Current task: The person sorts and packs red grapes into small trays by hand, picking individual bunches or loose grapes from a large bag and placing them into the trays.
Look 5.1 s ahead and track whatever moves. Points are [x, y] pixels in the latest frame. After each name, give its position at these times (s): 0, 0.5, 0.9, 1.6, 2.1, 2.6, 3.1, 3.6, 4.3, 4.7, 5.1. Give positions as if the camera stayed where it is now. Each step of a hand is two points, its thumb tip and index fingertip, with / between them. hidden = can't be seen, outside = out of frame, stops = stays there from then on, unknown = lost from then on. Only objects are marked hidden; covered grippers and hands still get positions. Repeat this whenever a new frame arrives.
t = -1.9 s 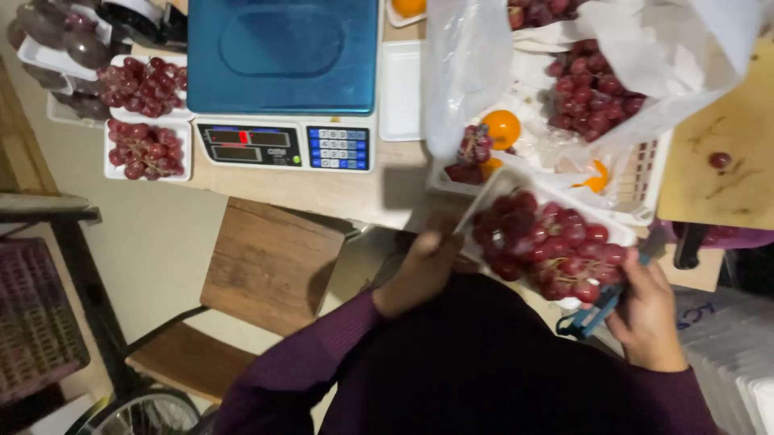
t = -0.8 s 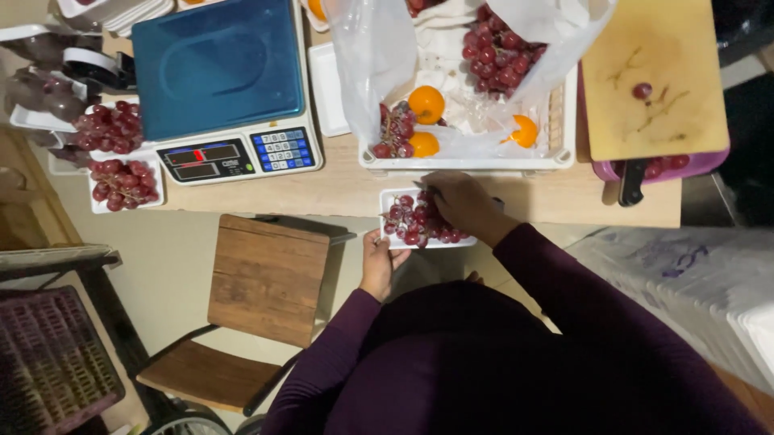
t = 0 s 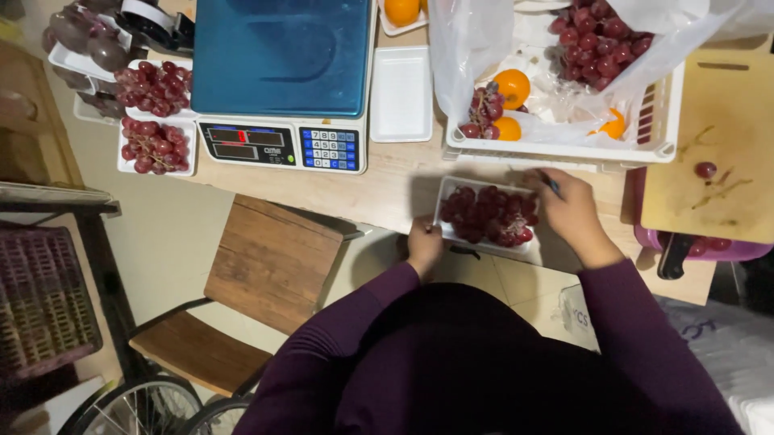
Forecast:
white tray filled with red grapes: [489, 215] [515, 211] stops
blue utility knife: [550, 184] [607, 243] [610, 240] [411, 243] [424, 225] [437, 207] [449, 189] [433, 188] stops
empty white foam tray: [400, 93] [400, 93] [397, 92] [383, 63] [272, 11] [287, 22] [294, 34] stops
large translucent plastic bag: [556, 63] [556, 63] [556, 63] [556, 63] [556, 63] [556, 63] [556, 63] [556, 63] outside outside outside
small bunch of red grapes: [483, 112] [483, 112] [483, 112] [483, 112] [483, 112] [483, 112] [483, 112] [483, 112] [494, 103] [488, 113] [547, 70]
left hand: [439, 224]/[434, 221] [405, 137]/[404, 142] [401, 142]/[406, 143] [387, 125]/[385, 114] [272, 93]/[275, 72] [287, 79]/[282, 60] [274, 77]/[285, 68] [350, 164]/[355, 137] [491, 122]/[494, 105] [493, 114]/[480, 101] [551, 42]/[536, 49]
right hand: [532, 181]/[529, 171] [582, 237]/[572, 223] [581, 233]/[571, 220] [443, 254]/[419, 241] [449, 244]/[441, 232] [423, 244]/[414, 224] [398, 210]/[394, 204] [449, 216]/[438, 205] [694, 64]/[731, 11] [672, 21]/[655, 11] outside

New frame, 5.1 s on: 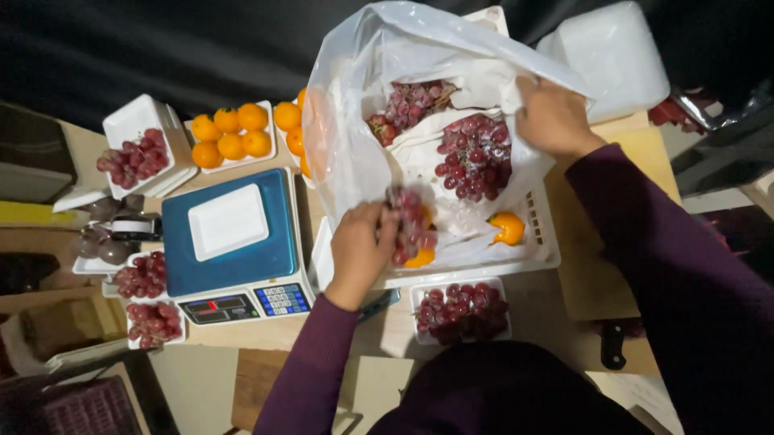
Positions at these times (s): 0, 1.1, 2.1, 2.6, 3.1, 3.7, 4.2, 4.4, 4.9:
small bunch of red grapes: [409, 224] [401, 160] stops
large bunch of dusty red grapes: [473, 163] [470, 156] [405, 198] [407, 179] [407, 210] [432, 200] [445, 213] stops
bunch of dark red grapes: [486, 129] [486, 129] [486, 129] [486, 129] [486, 129] [486, 129] [486, 129] [468, 136] [483, 138]
left hand: [390, 217]/[387, 219] [422, 229]/[417, 209] [367, 189]/[413, 189] [345, 185]/[362, 162] [405, 229]/[395, 196] [335, 205]/[335, 196] [348, 191]/[348, 190] [361, 185]/[361, 188] [313, 185]/[315, 189]
right hand: [523, 109]/[519, 90] [455, 190]/[455, 190] [434, 183]/[404, 167] [463, 155]/[440, 140] [409, 202]/[395, 187] [429, 263]/[416, 240] [472, 190]/[463, 174] [463, 179]/[444, 149] [483, 188]/[467, 167]

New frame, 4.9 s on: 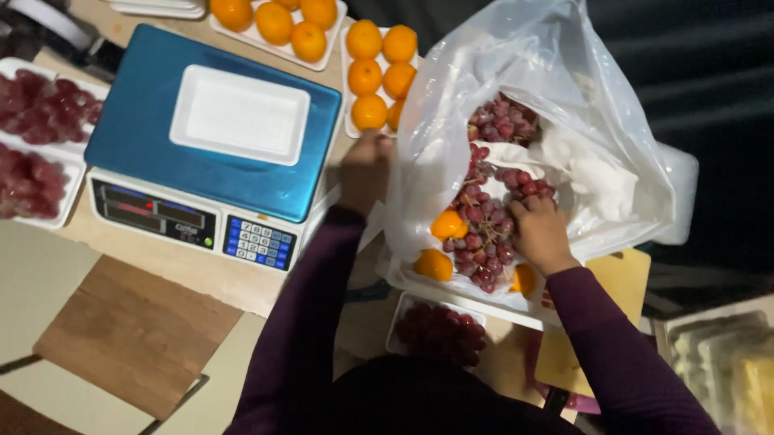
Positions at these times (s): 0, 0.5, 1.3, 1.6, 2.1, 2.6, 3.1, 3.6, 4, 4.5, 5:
bunch of dark red grapes: [527, 190] [522, 202] [521, 202] [537, 207] [582, 220] [608, 225] [585, 259] [608, 295] [586, 232] [577, 221] [575, 238]
crumpled white packing paper: [587, 173] [587, 173] [587, 173] [587, 173] [587, 173] [587, 173] [587, 173] [546, 179] [522, 145] [489, 142] [489, 142]
left hand: [382, 141]/[381, 146] [455, 208]/[461, 176] [452, 248]/[452, 245] [447, 249]/[446, 238] [447, 247]/[443, 240] [458, 251]/[468, 238] [493, 174]/[550, 212] [557, 171]/[532, 186] [558, 162]/[531, 161] [545, 204]/[560, 204] [526, 168]/[552, 209]
right hand: [515, 235]/[511, 209] [558, 199]/[548, 186] [536, 202]/[547, 197] [565, 208]/[572, 197] [616, 223]/[623, 204] [627, 248]/[629, 229] [629, 267]/[632, 246] [658, 308]/[661, 289] [629, 226]/[634, 219] [610, 222]/[619, 206] [615, 249]/[622, 232]

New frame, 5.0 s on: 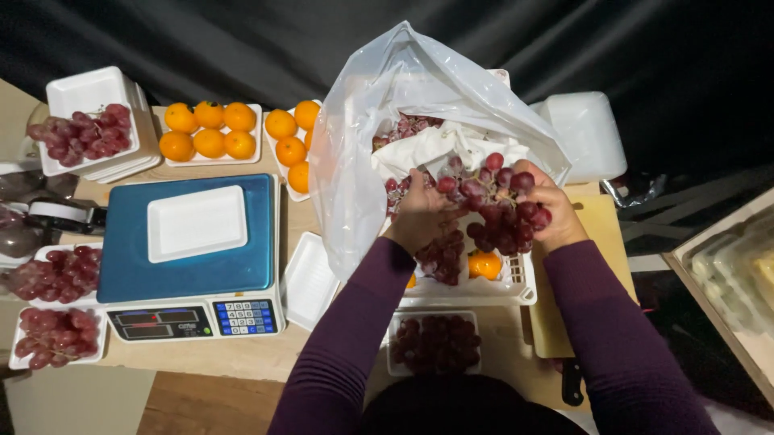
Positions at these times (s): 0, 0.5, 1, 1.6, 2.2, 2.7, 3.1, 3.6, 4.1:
bunch of dark red grapes: [498, 203] [504, 209] [506, 206] [502, 199] [457, 186] [449, 194] [486, 192] [486, 184] [482, 174]
left hand: [416, 165]/[464, 188] [411, 164]/[446, 170] [411, 161]/[445, 163] [423, 159]/[450, 165] [475, 203]/[446, 179] [431, 184]/[437, 194] [476, 219]/[486, 189] [483, 148]/[480, 167] [442, 209]/[436, 207]
right hand: [516, 200]/[516, 183] [524, 208]/[528, 190] [528, 206]/[525, 188] [521, 192]/[525, 189] [467, 176]/[467, 173] [502, 193]/[494, 184] [517, 206]/[514, 188] [543, 223]/[540, 214] [536, 235]/[541, 230]

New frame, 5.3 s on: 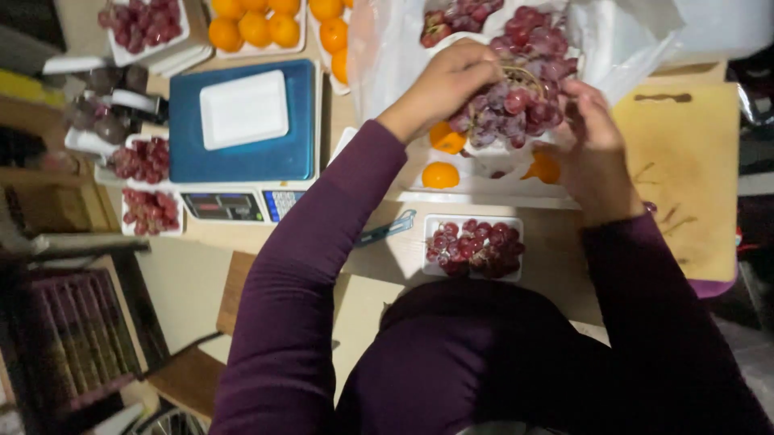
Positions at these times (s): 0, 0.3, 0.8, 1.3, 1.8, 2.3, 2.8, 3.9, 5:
large bunch of dusty red grapes: [508, 106] [510, 98] [515, 76] [523, 79] [498, 108] [480, 121] [489, 126] [485, 136] [491, 97]
single purple grape: hidden hidden hidden hidden hidden hidden [525, 84] hidden [682, 166]
left hand: [496, 70]/[501, 78] [475, 59]/[484, 69] [462, 52]/[461, 61] [469, 66]/[460, 77] [482, 74]/[483, 86] [482, 87]/[484, 100] [490, 96]/[484, 105] [495, 112]/[486, 119] [461, 79]/[453, 89]
right hand: [581, 99]/[559, 83] [605, 63]/[534, 57] [630, 52]/[564, 60] [645, 55]/[576, 51] [598, 94]/[624, 55] [507, 112]/[498, 81] [517, 107]/[507, 62] [514, 115]/[512, 116] [676, 168]/[667, 174]

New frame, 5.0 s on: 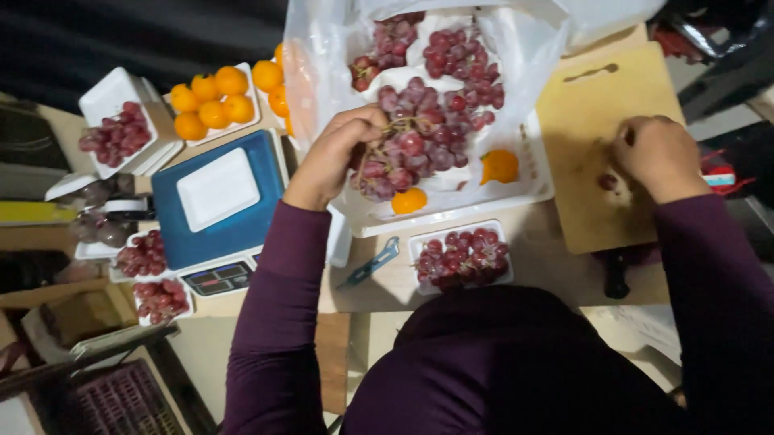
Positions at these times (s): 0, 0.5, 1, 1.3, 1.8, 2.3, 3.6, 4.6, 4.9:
large bunch of dusty red grapes: [409, 139] [411, 145] [404, 146] [400, 145] [415, 151] [419, 157] [431, 165] [445, 193] [448, 184]
single purple grape: [629, 137] [625, 147] [618, 163] stops
left hand: [377, 131]/[372, 141] [386, 139]/[378, 152] [382, 103]/[387, 126] [384, 105]/[388, 126] [394, 119]/[404, 127] [387, 126]/[401, 126] [414, 154]/[416, 163] [429, 180]/[422, 175] [438, 163]/[437, 178]
right hand: [625, 139]/[621, 146] [561, 109]/[552, 103] [437, 176]/[428, 161] [422, 184]/[415, 167] [441, 140]/[426, 131] [434, 180]/[420, 126] [449, 172]/[443, 164] [445, 173]/[444, 179] [452, 177]/[451, 187]

